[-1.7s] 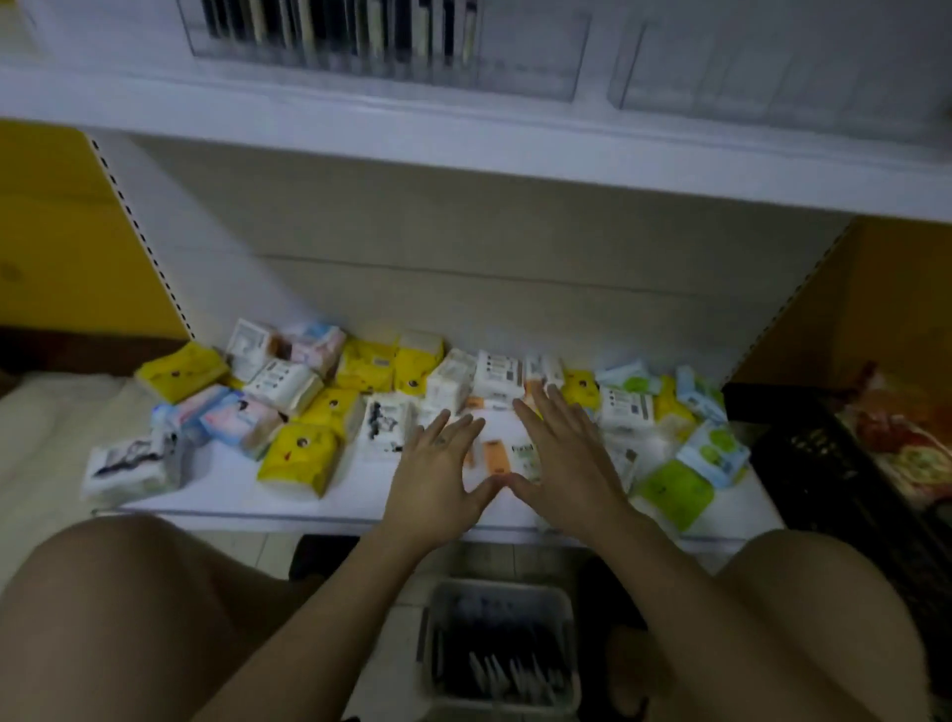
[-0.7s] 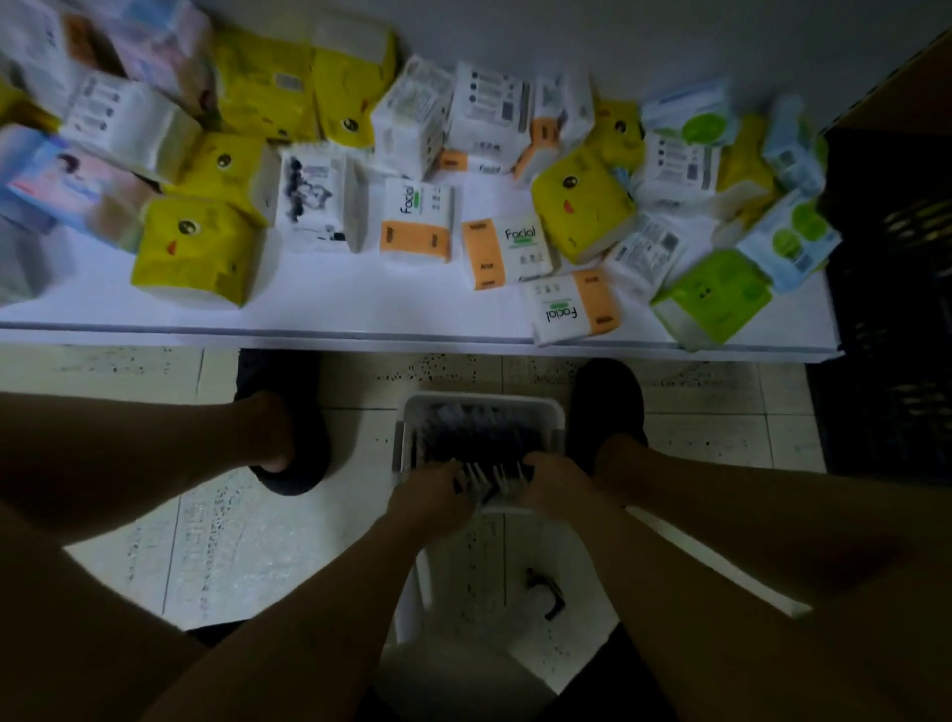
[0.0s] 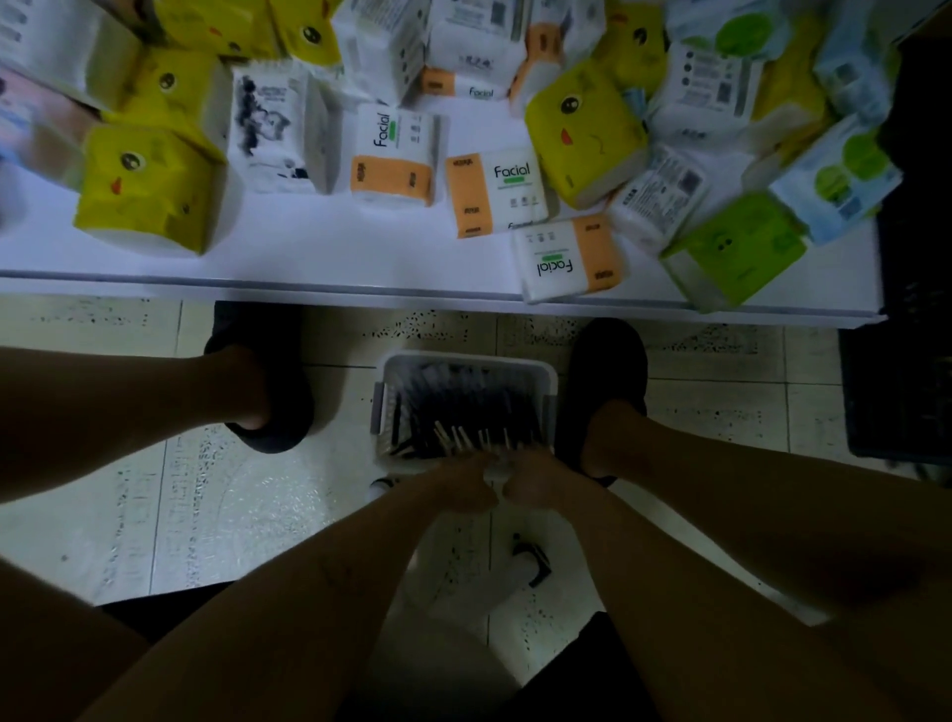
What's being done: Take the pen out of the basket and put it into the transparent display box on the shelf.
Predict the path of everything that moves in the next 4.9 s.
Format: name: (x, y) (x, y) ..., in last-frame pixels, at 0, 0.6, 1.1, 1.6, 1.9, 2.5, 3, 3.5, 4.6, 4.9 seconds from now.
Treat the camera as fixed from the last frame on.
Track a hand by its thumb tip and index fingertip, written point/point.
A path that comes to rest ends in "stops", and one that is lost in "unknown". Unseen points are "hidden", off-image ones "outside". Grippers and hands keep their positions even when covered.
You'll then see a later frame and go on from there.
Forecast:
black pen with clear cap: hidden hidden hidden hidden hidden (457, 380) (444, 281) hidden hidden hidden
black pen with clear cap: hidden hidden hidden hidden hidden (519, 377) (513, 280) hidden hidden hidden
left hand: (488, 496)/(492, 447) (515, 473)/(510, 451) (510, 469)/(507, 455) (494, 470)/(494, 454) (488, 447)/(482, 460) (471, 454)/(488, 423) (459, 353)/(466, 370) unknown
right hand: (508, 477)/(511, 453) (489, 470)/(509, 471) (518, 453)/(526, 455) (507, 461)/(523, 471) (520, 449)/(522, 457) (504, 445)/(502, 443) (472, 351)/(489, 315) unknown

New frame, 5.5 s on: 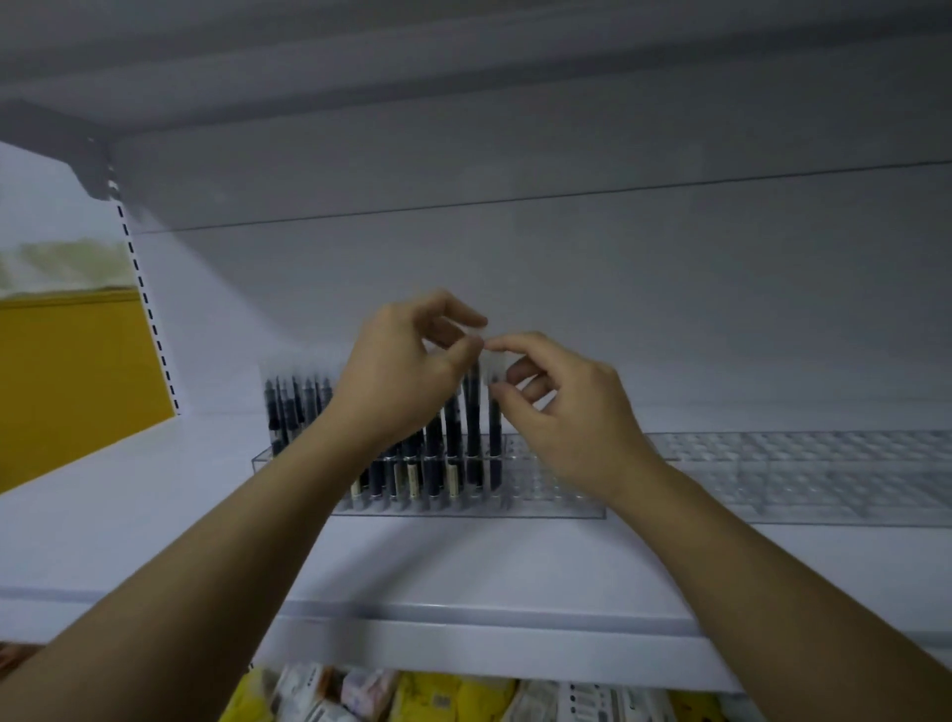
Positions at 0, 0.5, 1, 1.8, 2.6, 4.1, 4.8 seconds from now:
left hand: (481, 331)/(490, 317) (465, 359)/(464, 333) (484, 444)/(482, 348) outside outside outside outside
right hand: (495, 380)/(483, 344) (505, 405)/(505, 324) (496, 443)/(511, 328) outside outside outside outside

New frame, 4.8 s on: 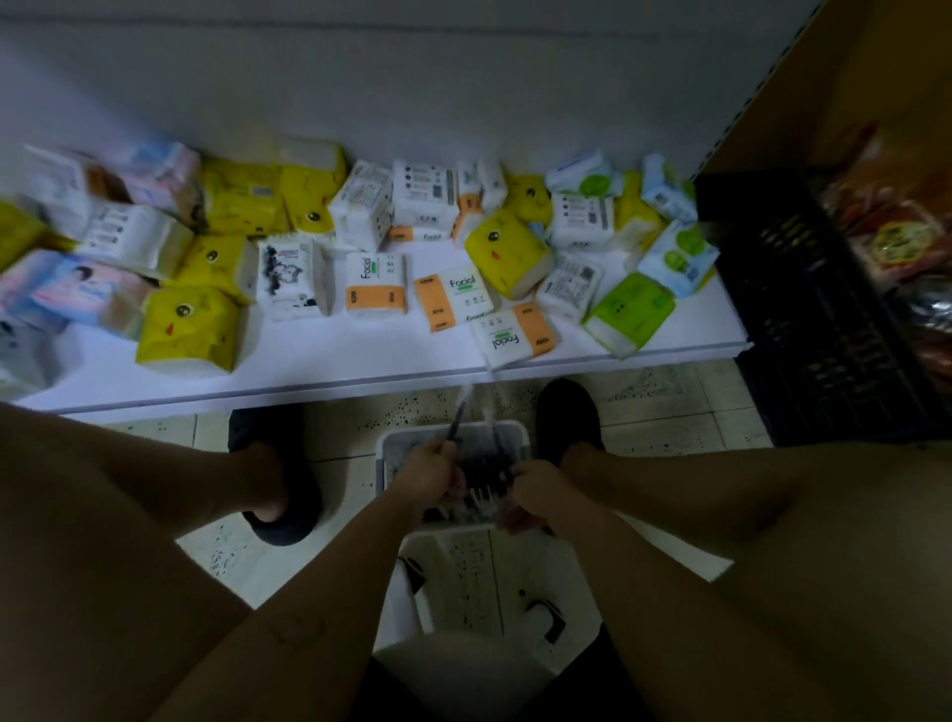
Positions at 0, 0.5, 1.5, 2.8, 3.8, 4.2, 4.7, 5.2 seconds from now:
black pen with clear cap: (454, 426) (448, 360) outside outside outside outside stops
black pen with clear cap: (500, 444) (475, 371) outside outside outside outside stops
left hand: (448, 448)/(464, 454) (425, 375)/(444, 406) unknown
right hand: (511, 499)/(502, 488) (463, 419)/(465, 429) unknown

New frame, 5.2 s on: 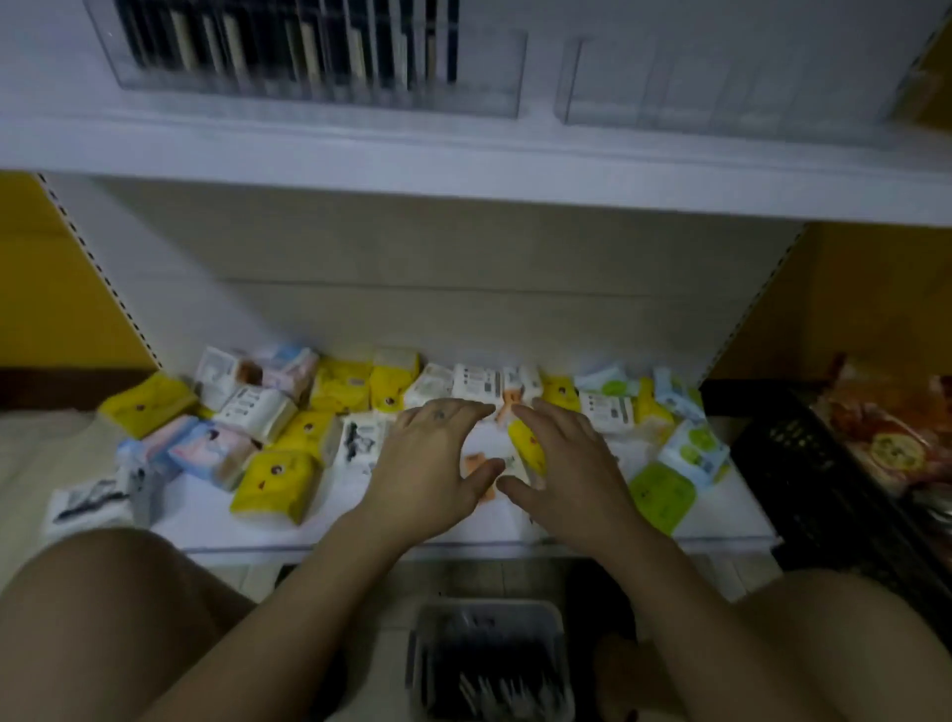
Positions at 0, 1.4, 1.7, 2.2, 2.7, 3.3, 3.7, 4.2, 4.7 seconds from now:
left hand: (504, 457)/(494, 400) (476, 698)/(472, 691) (485, 708)/(483, 694) (500, 708)/(500, 701) (539, 721)/(536, 710) (505, 721)/(497, 712) (498, 687)/(498, 690) (536, 689)/(512, 669) (508, 677)/(516, 669)
right hand: (494, 470)/(511, 397) (502, 715)/(507, 688) outside/(516, 695) (542, 669)/(543, 663) (555, 685)/(563, 698) (558, 710)/(562, 705) (550, 710)/(558, 707) (549, 702)/(548, 706) (536, 690)/(538, 693)

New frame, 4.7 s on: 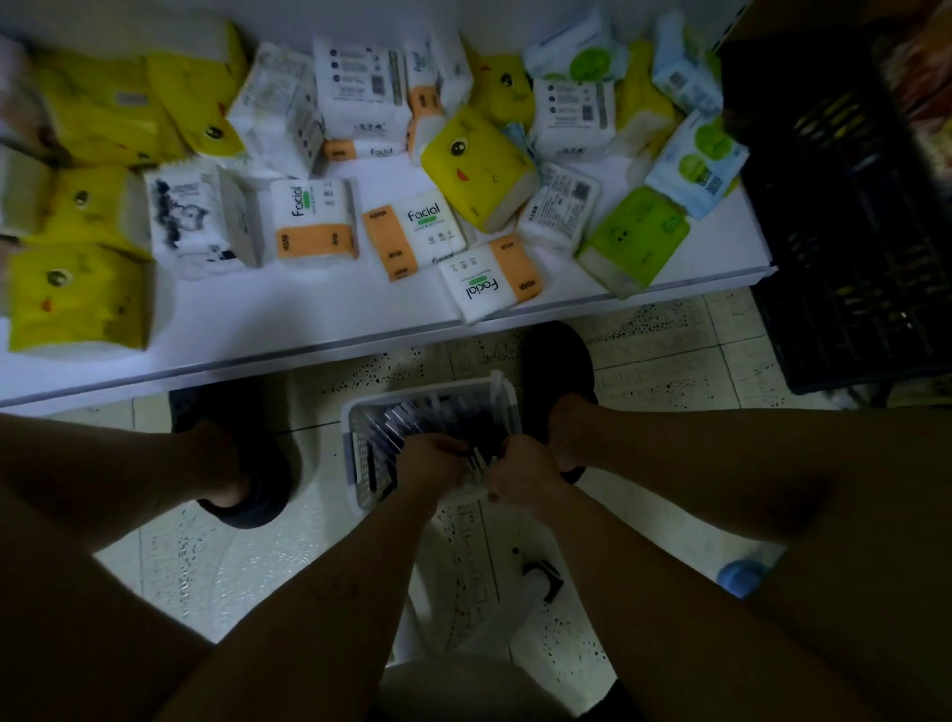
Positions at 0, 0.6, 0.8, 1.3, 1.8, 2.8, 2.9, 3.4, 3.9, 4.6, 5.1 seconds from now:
black pen with clear cap: (442, 424) (370, 355) (346, 340) hidden hidden hidden hidden hidden hidden hidden hidden
black pen with clear cap: (500, 417) (440, 339) (440, 306) hidden hidden hidden hidden hidden hidden hidden hidden
left hand: (456, 461)/(466, 451) (397, 438)/(334, 303) (331, 353)/(265, 224) unknown
right hand: (487, 473)/(489, 472) (426, 417)/(441, 445) (408, 398)/(405, 380) unknown

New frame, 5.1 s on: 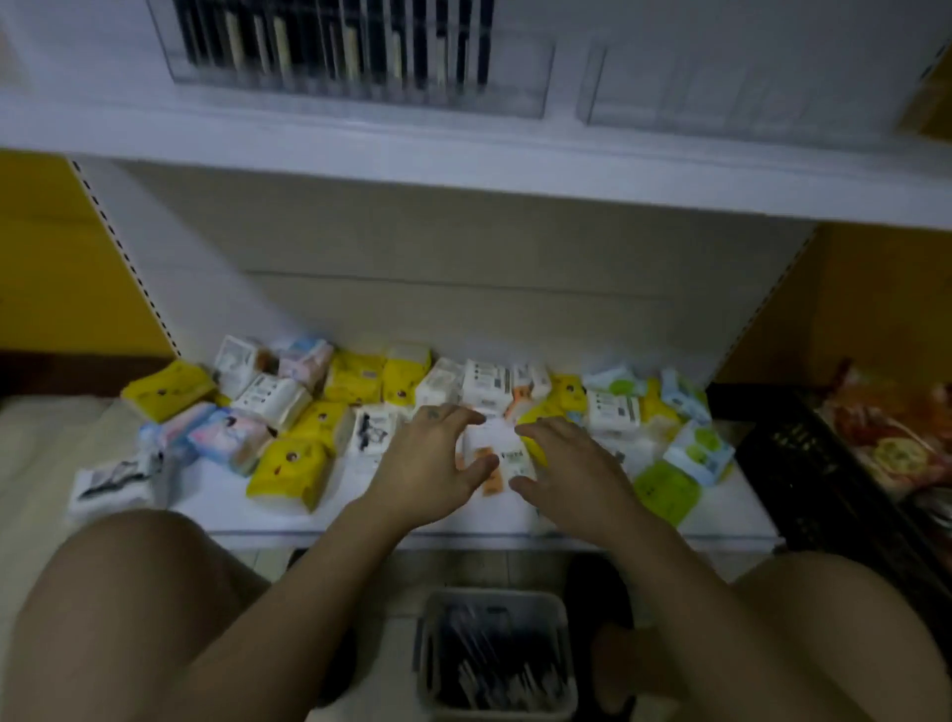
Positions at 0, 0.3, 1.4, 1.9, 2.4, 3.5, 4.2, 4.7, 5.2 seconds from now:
black pen with clear cap: hidden hidden hidden hidden (472, 640) (506, 262) outside outside outside
black pen with clear cap: hidden hidden hidden hidden (519, 641) (576, 283) outside outside outside
left hand: (497, 451)/(484, 410) (490, 564)/(479, 544) (458, 714)/(452, 704) (448, 684)/(442, 681) (464, 673)/(472, 659) (516, 284)/(518, 272) outside outside outside
right hand: (506, 472)/(512, 419) (513, 573)/(521, 543) (531, 707)/(546, 699) (549, 691)/(558, 698) (533, 699)/(531, 695) (533, 301)/(530, 311) outside outside outside

